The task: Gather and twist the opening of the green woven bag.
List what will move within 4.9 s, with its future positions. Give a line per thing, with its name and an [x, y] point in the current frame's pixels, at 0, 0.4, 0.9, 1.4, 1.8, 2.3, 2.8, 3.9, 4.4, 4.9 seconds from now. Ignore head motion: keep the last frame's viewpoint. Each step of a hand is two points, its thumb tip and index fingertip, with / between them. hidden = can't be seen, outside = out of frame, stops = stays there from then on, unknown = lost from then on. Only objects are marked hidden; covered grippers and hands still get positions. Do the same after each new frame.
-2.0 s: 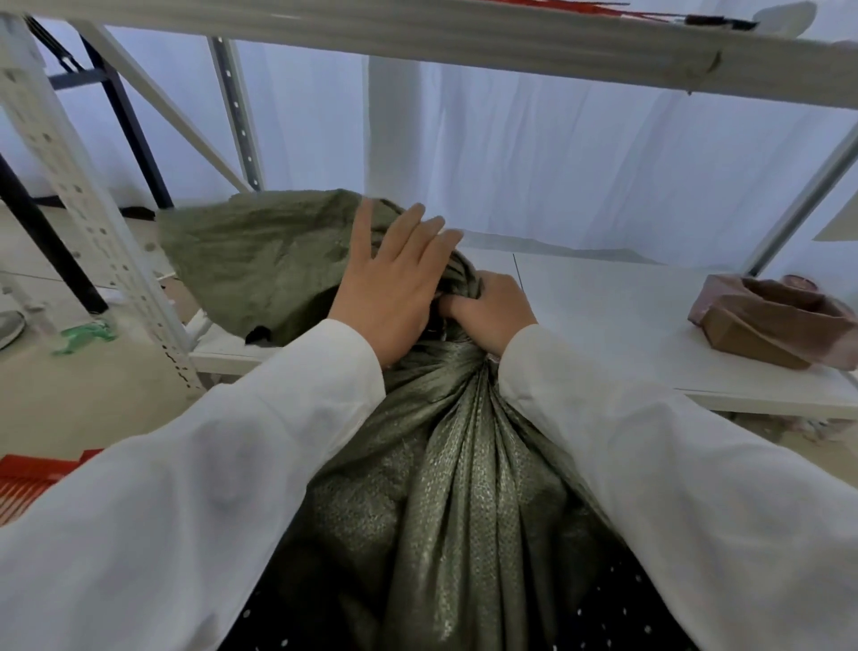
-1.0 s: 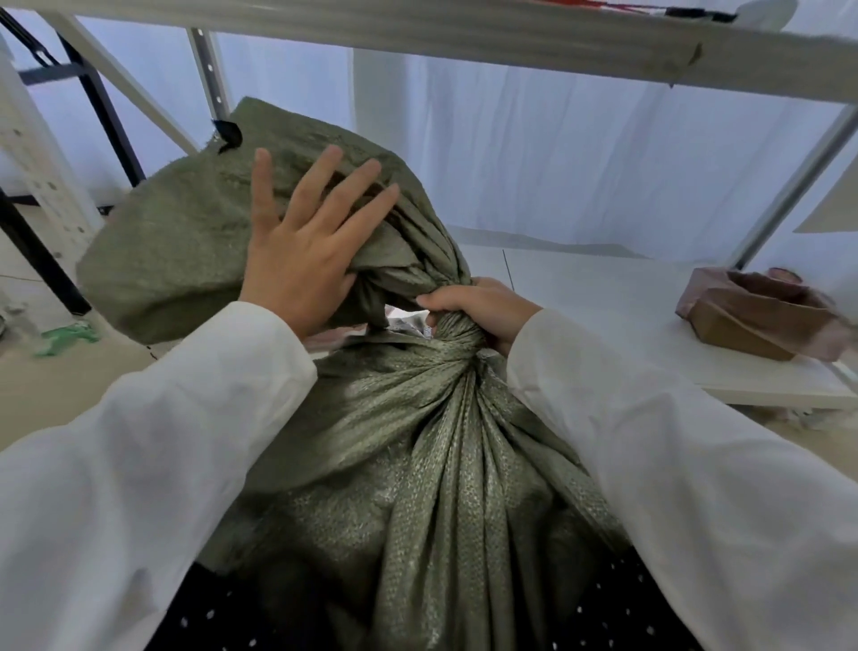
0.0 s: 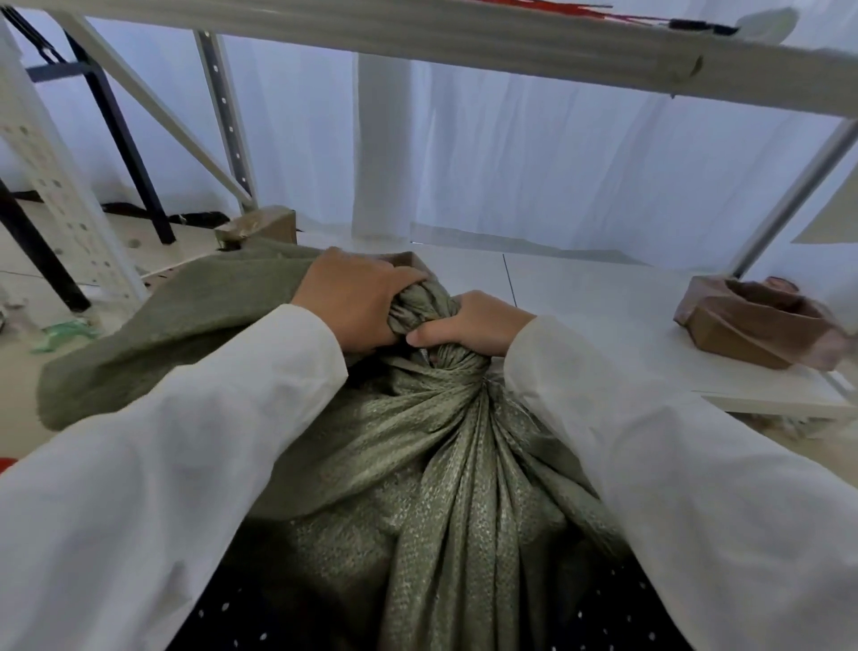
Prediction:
green woven bag: [442, 416] [430, 426] [433, 429] [419, 427] [398, 428] [412, 438] [438, 426] [443, 439] [460, 443] [459, 436]
left hand: [428, 314]/[428, 277] [396, 355]/[425, 257] [408, 354]/[390, 329] [393, 328]/[364, 323] [391, 321]/[357, 305] [414, 351]/[421, 318] [437, 328]/[447, 308] [490, 356]/[408, 277] [503, 367]/[480, 310] [499, 370]/[438, 260]
right hand: [403, 341]/[416, 339] [397, 354]/[405, 349] [404, 362]/[400, 306] [401, 359]/[411, 336] [384, 324]/[407, 326] [402, 355]/[419, 319] [426, 332]/[455, 300] [443, 318]/[468, 308] [447, 366]/[449, 331] [442, 324]/[440, 308]

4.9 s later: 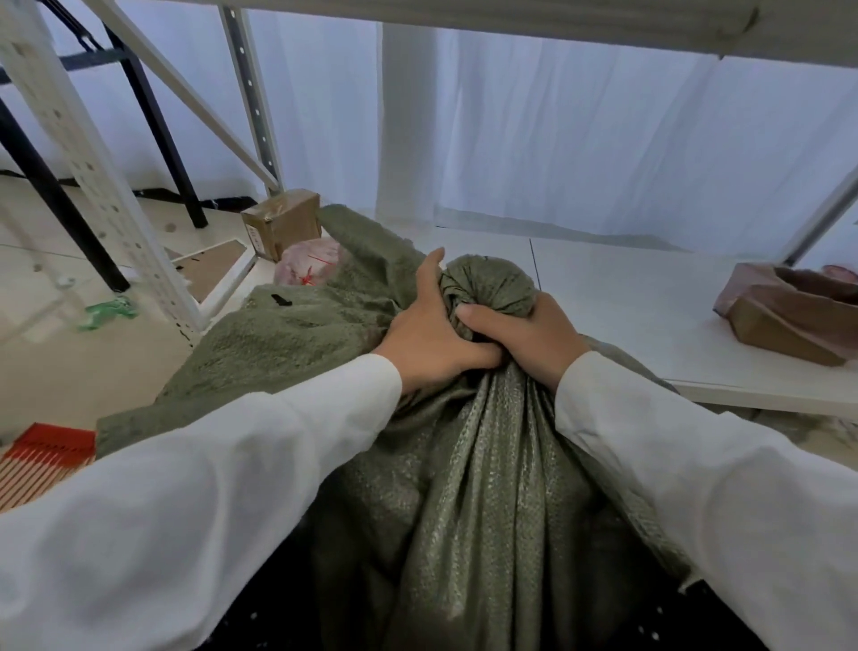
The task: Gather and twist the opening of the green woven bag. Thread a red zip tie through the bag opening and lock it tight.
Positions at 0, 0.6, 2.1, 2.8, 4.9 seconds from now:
green woven bag: [469, 423] [471, 423] [477, 429] [491, 412] [489, 414]
left hand: [512, 355]/[453, 240] [521, 380]/[456, 311] [531, 368]/[520, 311] [524, 314]/[523, 312] [528, 367]/[503, 325]
right hand: [454, 306]/[453, 290] [476, 271]/[471, 284] [453, 323]/[456, 303] [455, 337]/[469, 282] [423, 255]/[449, 237]

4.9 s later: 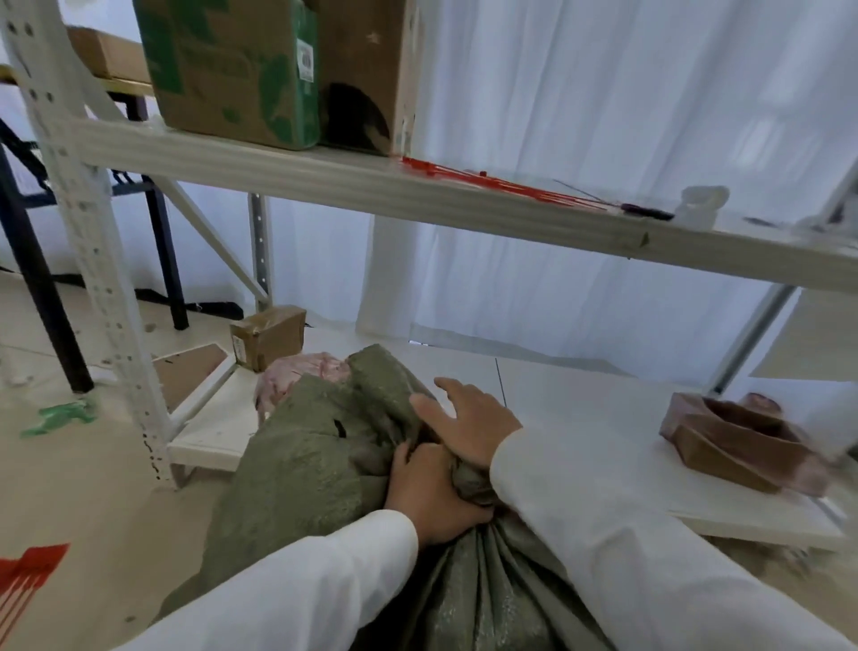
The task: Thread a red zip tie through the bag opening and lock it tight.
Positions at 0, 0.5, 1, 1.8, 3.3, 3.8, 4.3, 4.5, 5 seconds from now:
green woven bag: [463, 550] [449, 535] [445, 525] [452, 527] [451, 573] [445, 555] [449, 573] [446, 567] [451, 578]
red zip tie: hidden hidden hidden [550, 80] [471, 376] [504, 356] [460, 396] [460, 397] [436, 421]
left hand: [498, 501]/[475, 456] [492, 479]/[474, 471] [491, 473]/[475, 459] [492, 471]/[476, 455] [502, 519]/[452, 418] [483, 493]/[466, 482] [509, 508]/[464, 443] [498, 500]/[488, 474] [504, 518]/[495, 455]
right hand: [409, 398]/[429, 377] [522, 221]/[518, 216] [519, 174]/[527, 173] [563, 103]/[549, 97] [422, 479]/[458, 424] [489, 430]/[487, 401] [439, 467]/[481, 441] [453, 459]/[482, 445] [494, 469]/[482, 443]

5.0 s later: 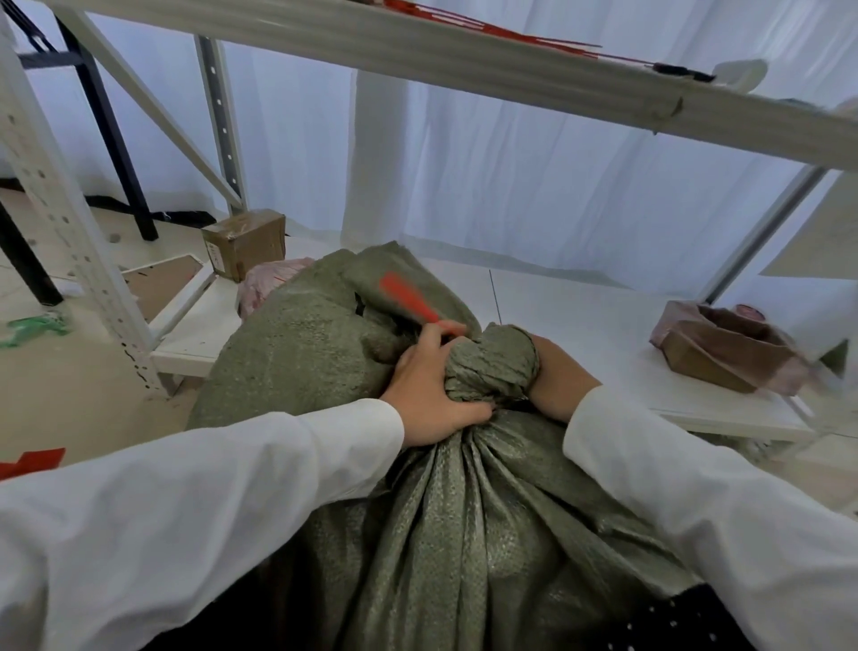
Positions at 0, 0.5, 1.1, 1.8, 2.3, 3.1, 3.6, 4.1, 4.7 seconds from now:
green woven bag: [449, 463] [450, 457] [444, 459] [434, 445] [425, 444] [434, 462] [443, 472] [446, 485] [460, 477]
red zip tie: [432, 317] [406, 352] [411, 349] [415, 351] [415, 350] [451, 396] [474, 403] [496, 413] [508, 402]
left hand: [506, 406]/[497, 344] [503, 394]/[481, 341] [479, 385]/[432, 353] [410, 352]/[395, 359] [405, 339]/[390, 354] [458, 370]/[458, 399] [482, 377]/[483, 405] [504, 388]/[508, 417] [510, 378]/[519, 401]
right hand: [494, 363]/[481, 339] [492, 394]/[480, 373] [444, 348]/[466, 347] [434, 353]/[470, 349] [423, 348]/[463, 352] [430, 351]/[455, 355] [436, 365]/[450, 361] [446, 363]/[451, 369] [488, 364]/[495, 370]

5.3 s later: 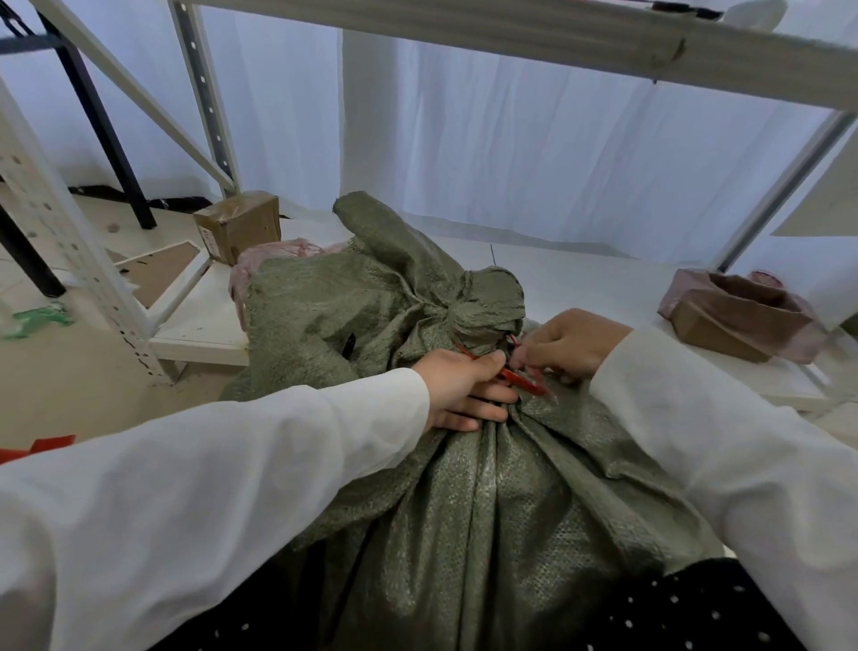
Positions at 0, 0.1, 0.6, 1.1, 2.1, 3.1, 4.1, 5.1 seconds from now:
left hand: [507, 347]/[514, 376] [506, 344]/[518, 376] [506, 345]/[515, 374] [507, 348]/[513, 375] [501, 336]/[514, 372] stops
right hand: [506, 354]/[512, 370] [503, 351]/[506, 369] [514, 320]/[514, 330] [513, 322]/[511, 329] stops

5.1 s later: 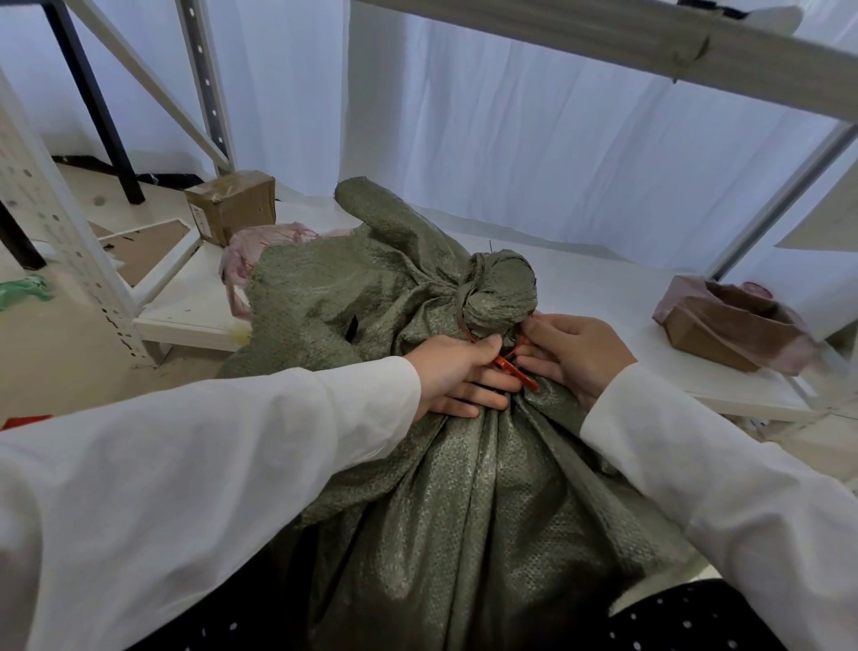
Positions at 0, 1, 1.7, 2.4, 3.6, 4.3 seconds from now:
red zip tie: [504, 361] [504, 360] [503, 361] [505, 349] [492, 315] [519, 304]
left hand: [502, 330]/[513, 360] [499, 333]/[512, 360] [502, 332]/[513, 365] [504, 350]/[503, 379] [503, 364]/[486, 356] [499, 309]/[522, 313]
right hand: [518, 316]/[515, 324] [517, 316]/[515, 321] [494, 343]/[496, 358] [510, 357]/[520, 364] [499, 318]/[485, 312] [497, 314]/[495, 312]

